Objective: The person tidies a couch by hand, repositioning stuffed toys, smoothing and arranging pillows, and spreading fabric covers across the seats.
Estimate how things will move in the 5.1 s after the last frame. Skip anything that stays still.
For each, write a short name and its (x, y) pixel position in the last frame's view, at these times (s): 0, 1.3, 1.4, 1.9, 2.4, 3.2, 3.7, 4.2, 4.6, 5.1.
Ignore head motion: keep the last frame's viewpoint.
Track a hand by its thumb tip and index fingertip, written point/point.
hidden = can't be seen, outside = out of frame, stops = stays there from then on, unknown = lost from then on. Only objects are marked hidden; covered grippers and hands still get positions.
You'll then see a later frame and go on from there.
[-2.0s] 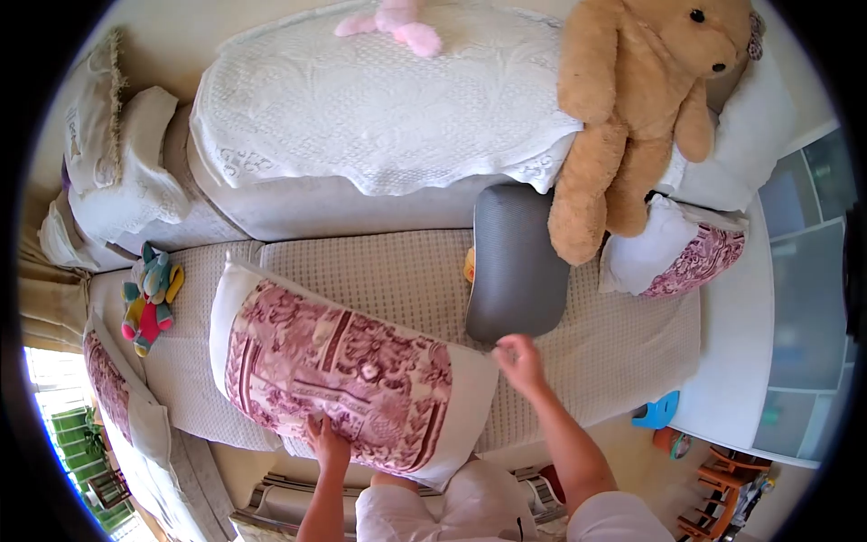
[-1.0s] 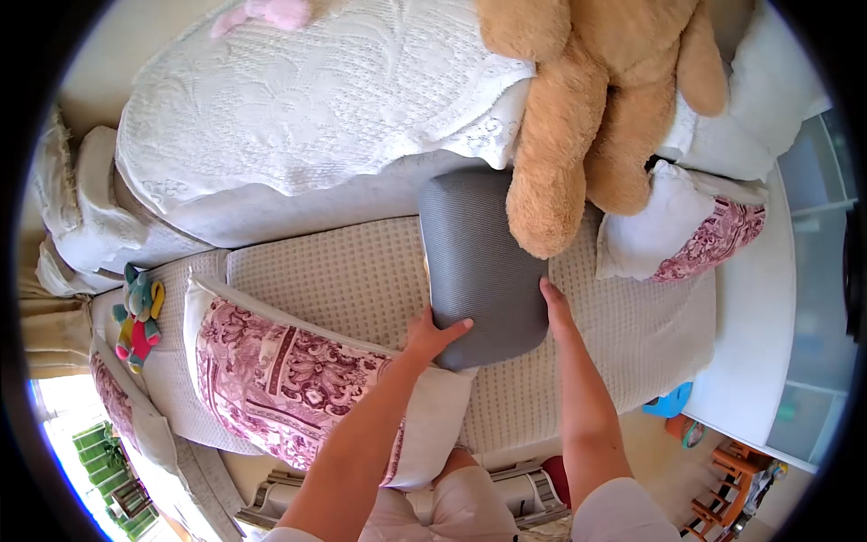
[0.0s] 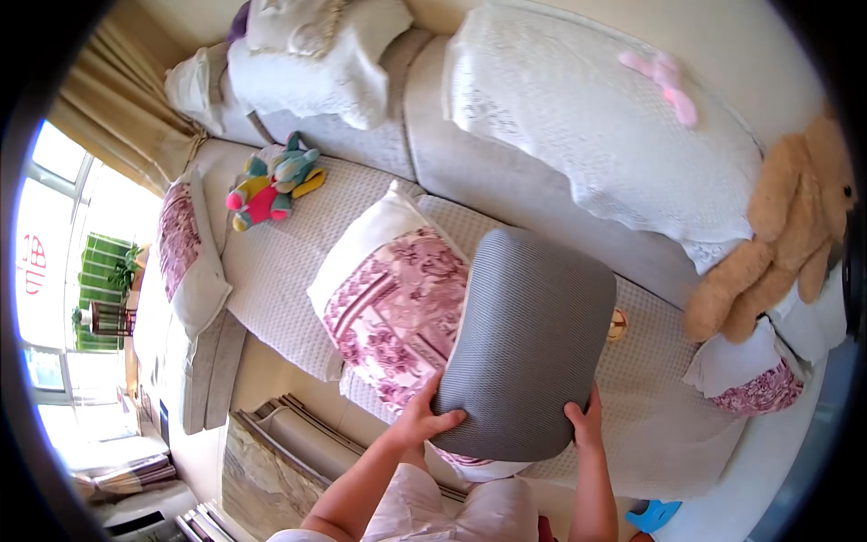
gray foam cushion: (526, 346) (280, 280) stops
small yellow plush toy: (616, 324) (616, 324) (616, 324) (616, 324) (610, 318) (596, 348) (559, 365) (545, 375) (596, 330) (736, 139)
left hand: (465, 416)/(451, 369) (278, 332)/(266, 311) (285, 330)/(275, 311) (467, 373)/(469, 342) (483, 369)/(483, 340) (570, 364)/(568, 341) (550, 385)/(538, 333) (524, 348)/(548, 365) (541, 334)/(577, 366) (537, 376)/(550, 377)
right hand: (569, 404)/(579, 372) (275, 323)/(283, 302) (300, 317)/(307, 302) (586, 321)/(589, 314) (607, 335)/(616, 311) (622, 355)/(609, 327) (571, 382)/(588, 353) (548, 405)/(558, 344) (595, 348)/(610, 311) (730, 137)/(748, 139)

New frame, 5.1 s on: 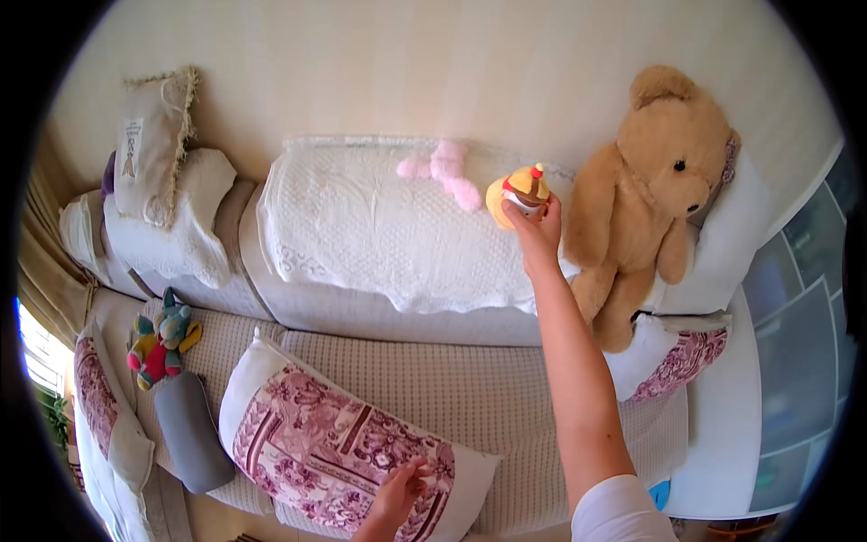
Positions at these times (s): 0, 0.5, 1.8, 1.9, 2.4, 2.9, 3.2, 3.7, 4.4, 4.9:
large white pillow with pink floral pattern: (339, 447) (339, 447) (339, 447) (336, 456) (312, 450) (140, 398) (163, 405) (170, 418) stops
small yellow plush toy: (519, 198) (505, 159) (497, 162) stops
beige waffle-weave seat cover: (488, 413) (488, 413) (488, 413) (488, 413) (488, 413) (488, 413) (488, 413) (488, 413) (384, 442) (388, 444)
left hand: (409, 466)/(423, 462) (392, 463)/(405, 458) (323, 489)/(321, 482) (300, 491)/(293, 489) (259, 489)/(259, 481) (91, 410)/(92, 405) (145, 419)/(138, 405) (242, 512)/(239, 495) (298, 509)/(290, 501) (296, 523)/(291, 520)
right hand: (507, 203)/(536, 188) (497, 156)/(520, 150) (410, 445)/(423, 415) (393, 447)/(410, 418) (366, 463)/(373, 448) (177, 420)/(186, 405) (171, 399)/(179, 393) (294, 383)/(296, 381) (287, 369)/(281, 365) (288, 349)/(287, 347)

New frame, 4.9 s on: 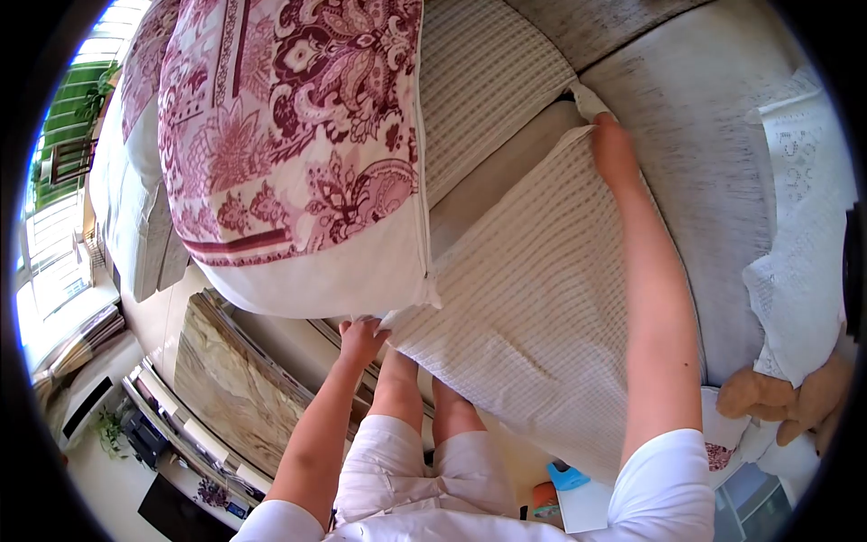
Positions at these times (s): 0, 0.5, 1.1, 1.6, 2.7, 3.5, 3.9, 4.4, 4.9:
beige waffle-weave seat cover: (555, 298) (564, 285) (542, 271) (576, 283) (632, 297) (638, 301) (631, 295) (530, 283) (530, 283)
left hand: (387, 333)/(380, 321) (372, 314)/(367, 302) (355, 301)/(347, 287) (453, 312)/(451, 276) (601, 117)/(587, 108) (604, 83)/(596, 68) (591, 96)/(580, 67) (595, 111)/(597, 82) (623, 210)/(637, 187)
right hand: (601, 131)/(597, 124) (648, 84)/(652, 80) (580, 113)/(583, 107) (591, 178)/(598, 150) (691, 305)/(698, 298) (698, 304)/(697, 306) (693, 299)/(694, 300) (684, 302)/(693, 302) (673, 295)/(682, 291)

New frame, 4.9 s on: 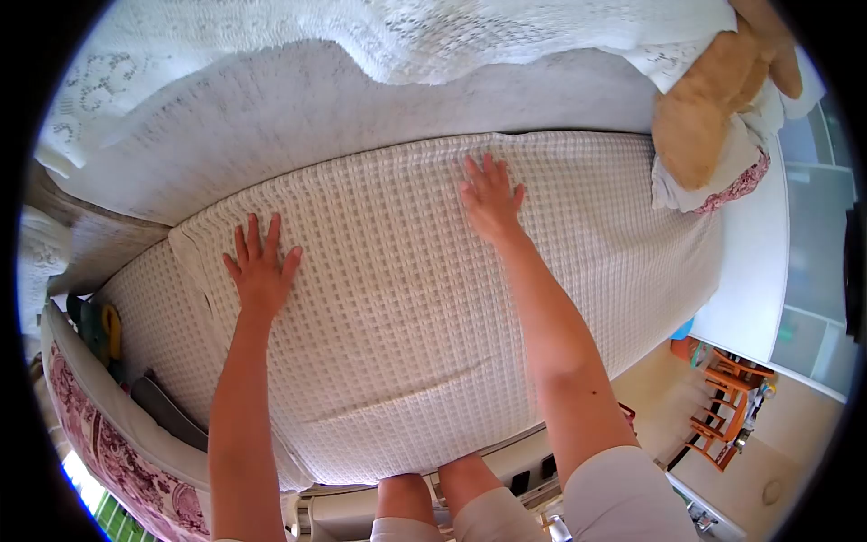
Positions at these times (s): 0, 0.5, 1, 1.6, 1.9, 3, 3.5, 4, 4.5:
left hand: (295, 252)/(276, 219) (356, 321)/(332, 284) (317, 352)/(297, 320) (356, 411)/(354, 378) (371, 419)/(356, 376) (581, 350)/(587, 314) (605, 320)/(612, 279) stops
right hand: (464, 188)/(474, 162) (464, 268)/(482, 234) (358, 444)/(338, 432) (369, 493)/(366, 490) (473, 399)/(471, 377) (631, 350)/(645, 335) (634, 296)/(637, 277) (676, 292)/(685, 278) (668, 324)/(674, 314)

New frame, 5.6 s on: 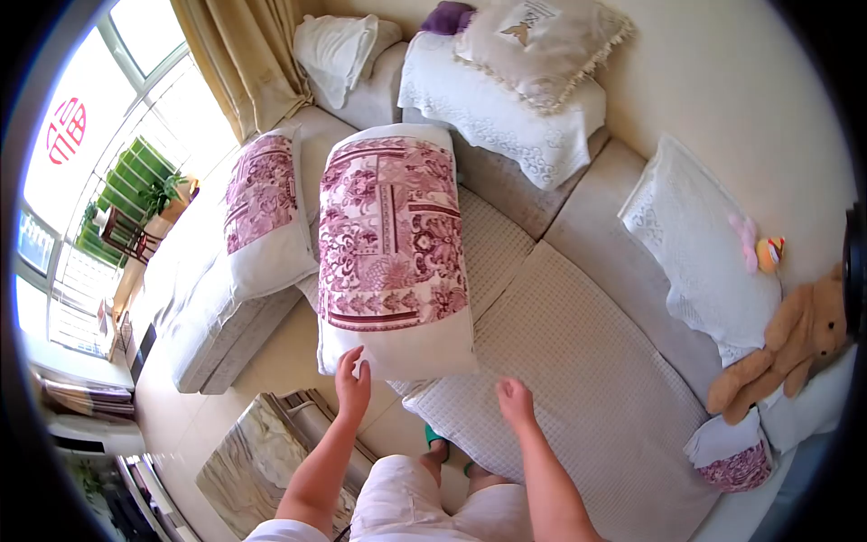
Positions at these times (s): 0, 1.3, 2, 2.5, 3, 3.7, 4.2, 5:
large white pillow with pink floral pattern: (393, 244) (530, 350) (597, 407) (572, 408) (580, 418) (567, 430) stops
left hand: (367, 364)/(364, 349) (513, 487)/(522, 469) (546, 427)/(552, 408) (490, 360)/(467, 346) (485, 352)/(467, 350) (563, 444)/(567, 423) (580, 428)/(585, 397) (531, 354)/(545, 319)
right hand: (498, 386)/(503, 381) (636, 370)/(640, 349) (655, 451)/(659, 443) (625, 477)/(623, 476) (650, 481)/(651, 485) (593, 451)/(608, 438) (636, 438)/(649, 424) (650, 445)/(660, 420)

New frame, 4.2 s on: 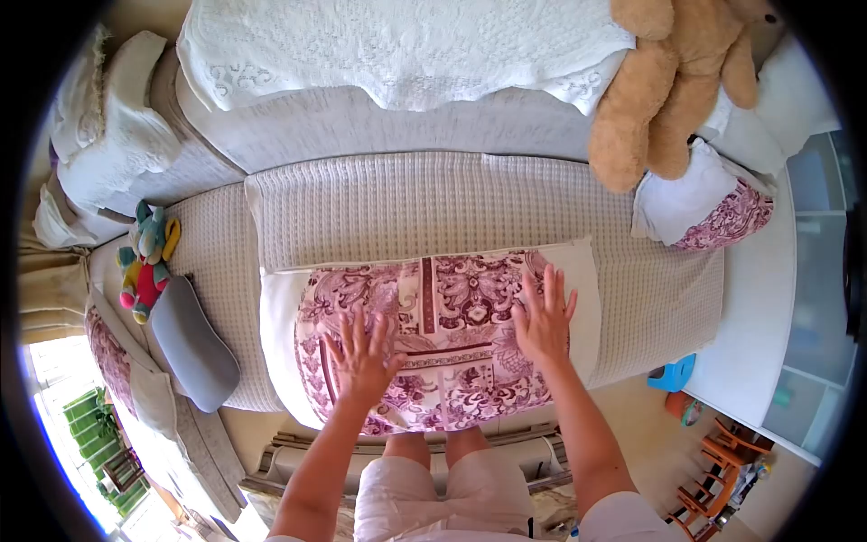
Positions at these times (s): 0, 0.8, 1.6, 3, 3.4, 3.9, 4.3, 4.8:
large white pillow with pink floral pattern: (431, 339) (431, 339) (421, 324) (363, 109) (358, 114) stops
left hand: (408, 357)/(384, 316) (294, 314)/(276, 266) (281, 309)/(280, 281) (203, 120)/(209, 97) (208, 126)/(204, 94) (209, 131)/(182, 103) (295, 184)/(287, 151) (300, 294)/(272, 266)
right hand: (513, 309)/(522, 277) (560, 288)/(550, 246) (543, 261)/(540, 244) (516, 37)/(505, 26) (498, 22)/(481, 7) (498, 45)/outside (483, 81)/(441, 44) (448, 130)/(419, 75)

